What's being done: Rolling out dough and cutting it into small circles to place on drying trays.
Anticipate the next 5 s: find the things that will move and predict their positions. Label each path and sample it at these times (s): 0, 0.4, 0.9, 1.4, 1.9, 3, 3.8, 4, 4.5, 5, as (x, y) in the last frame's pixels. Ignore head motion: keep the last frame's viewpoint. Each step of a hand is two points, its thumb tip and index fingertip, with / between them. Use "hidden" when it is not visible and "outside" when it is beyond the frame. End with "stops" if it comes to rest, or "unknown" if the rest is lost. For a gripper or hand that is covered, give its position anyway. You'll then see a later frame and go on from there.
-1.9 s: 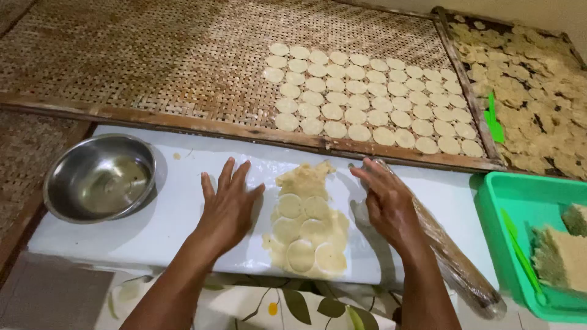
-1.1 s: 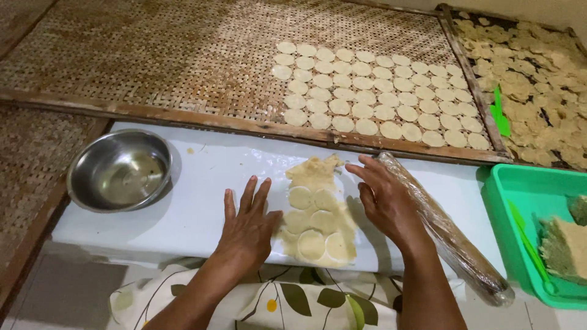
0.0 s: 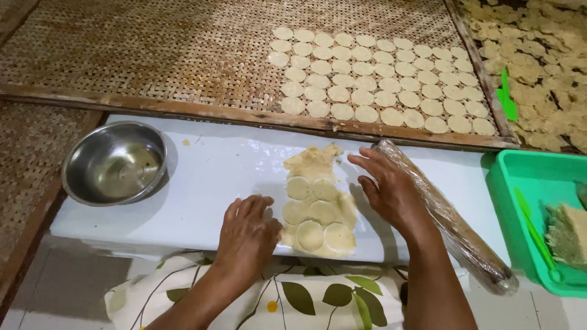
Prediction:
torn strip of pale dough: (287, 238) (287, 238) (292, 243) (295, 247) (308, 248) (297, 261) (398, 243) (385, 202) (307, 164) hidden
left hand: (275, 237)/(275, 230) (282, 245)/(283, 241) (284, 243)/(292, 226) (285, 251)/(286, 241) (311, 254)/(316, 227) (310, 244)/(315, 216) (293, 213)/(296, 190) (274, 188)/(280, 170) (275, 165)/(280, 149) (262, 168)/(279, 152)
right hand: (360, 180)/(352, 157) (358, 179)/(352, 157) (358, 179)/(352, 157) (359, 179)/(352, 156) (331, 250)/(319, 233) (305, 273)/(314, 250) (417, 242)/(415, 235) (419, 216)/(399, 200) (323, 163)/(327, 153) (338, 154)/(328, 144)

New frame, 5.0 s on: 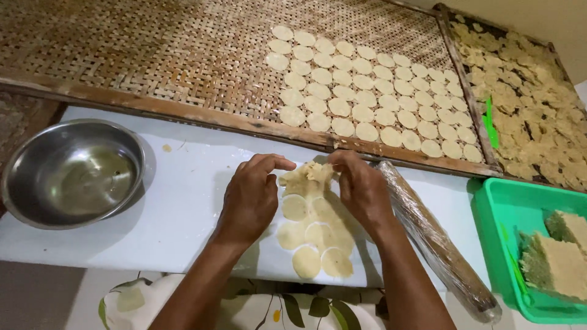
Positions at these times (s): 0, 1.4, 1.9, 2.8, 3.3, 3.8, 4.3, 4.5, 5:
left hand: (269, 180)/(289, 164) (272, 189)/(289, 174) (273, 189)/(288, 174) (273, 190)/(287, 175) (275, 188)/(286, 174) (276, 192)/(284, 174) stops
right hand: (343, 169)/(335, 159) (324, 226)/(307, 219) (320, 230)/(300, 219) (326, 180)/(320, 174) (331, 174)/(328, 169) (335, 173)/(338, 167) (341, 171)/(346, 167) (339, 167)/(335, 159) (338, 157)/(341, 151)

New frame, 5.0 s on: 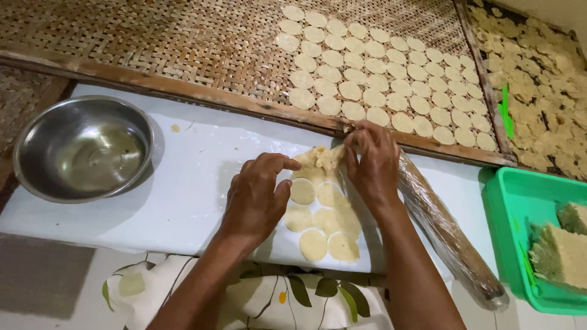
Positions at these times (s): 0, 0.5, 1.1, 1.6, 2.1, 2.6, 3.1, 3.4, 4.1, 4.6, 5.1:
left hand: (286, 186)/(294, 166) (284, 185)/(293, 165) (276, 184)/(293, 169) (305, 291)/(321, 253) (215, 250)/(236, 231) (303, 145)/(275, 108) (344, 176)/(350, 145) (283, 146)/(276, 115) (283, 153)/(281, 127) (287, 155)/(289, 130) (289, 157)/(289, 133)
right hand: (347, 149)/(351, 142) (358, 157)/(340, 147) (376, 157)/(361, 124) (181, 163)/(146, 160) (146, 165)/(155, 154) (296, 132)/(284, 112) (364, 153)/(345, 134) (338, 229)/(322, 213) (339, 242)/(329, 235) (335, 240)/(325, 227) (329, 238)/(319, 225)

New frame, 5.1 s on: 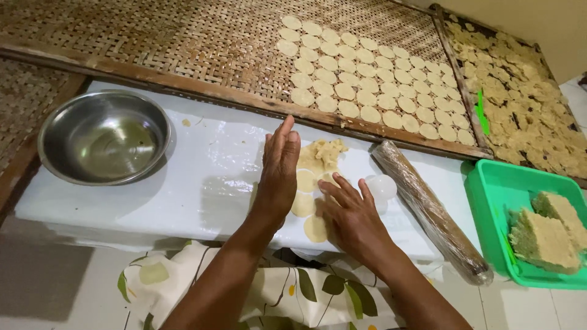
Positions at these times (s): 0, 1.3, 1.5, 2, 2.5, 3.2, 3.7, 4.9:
left hand: (293, 138)/(290, 120) (297, 139)/(296, 121) (299, 141)/(297, 123) (298, 141)/(297, 124) (297, 140)/(297, 124) (300, 141)/(301, 125) (301, 144)/(307, 130) (302, 137)/(307, 127)
right hand: (328, 219)/(319, 207) (351, 219)/(340, 217) (343, 226)/(331, 220) (346, 221)/(340, 221) (343, 221)/(333, 207) (338, 222)/(337, 216) (343, 219)/(343, 217) (385, 169)/(391, 164)

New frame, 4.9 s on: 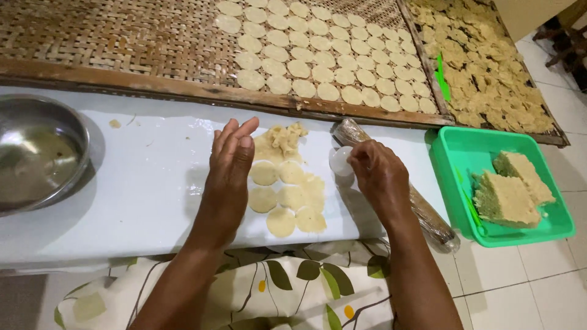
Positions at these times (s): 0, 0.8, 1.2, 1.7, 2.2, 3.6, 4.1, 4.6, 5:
small scrap of pale dough: (316, 191) (316, 191) (316, 191) (316, 191) (311, 188) (311, 199) (340, 184) (300, 133) hidden
right hand: (351, 160)/(357, 155) (345, 165)/(352, 158) (347, 164)/(344, 141) (316, 180)/(306, 167) (309, 184)/(310, 175) (316, 207)/(308, 193) (345, 190)/(343, 167) (304, 130)/(294, 116) (326, 155)/(292, 143)

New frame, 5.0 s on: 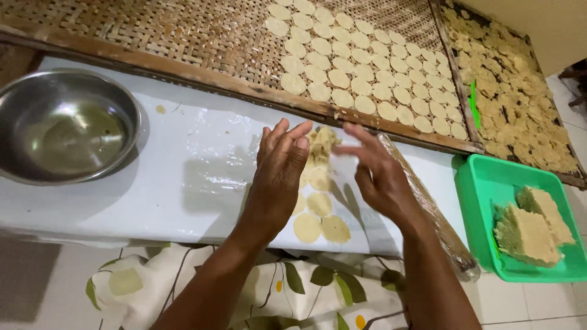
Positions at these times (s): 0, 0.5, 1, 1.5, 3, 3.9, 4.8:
right hand: (366, 166)/(337, 150) (343, 228)/(330, 216) (342, 227)/(328, 214) (337, 230)/(323, 223) (332, 227)/(323, 214) (343, 220)/(330, 217) (357, 166)/(334, 136)

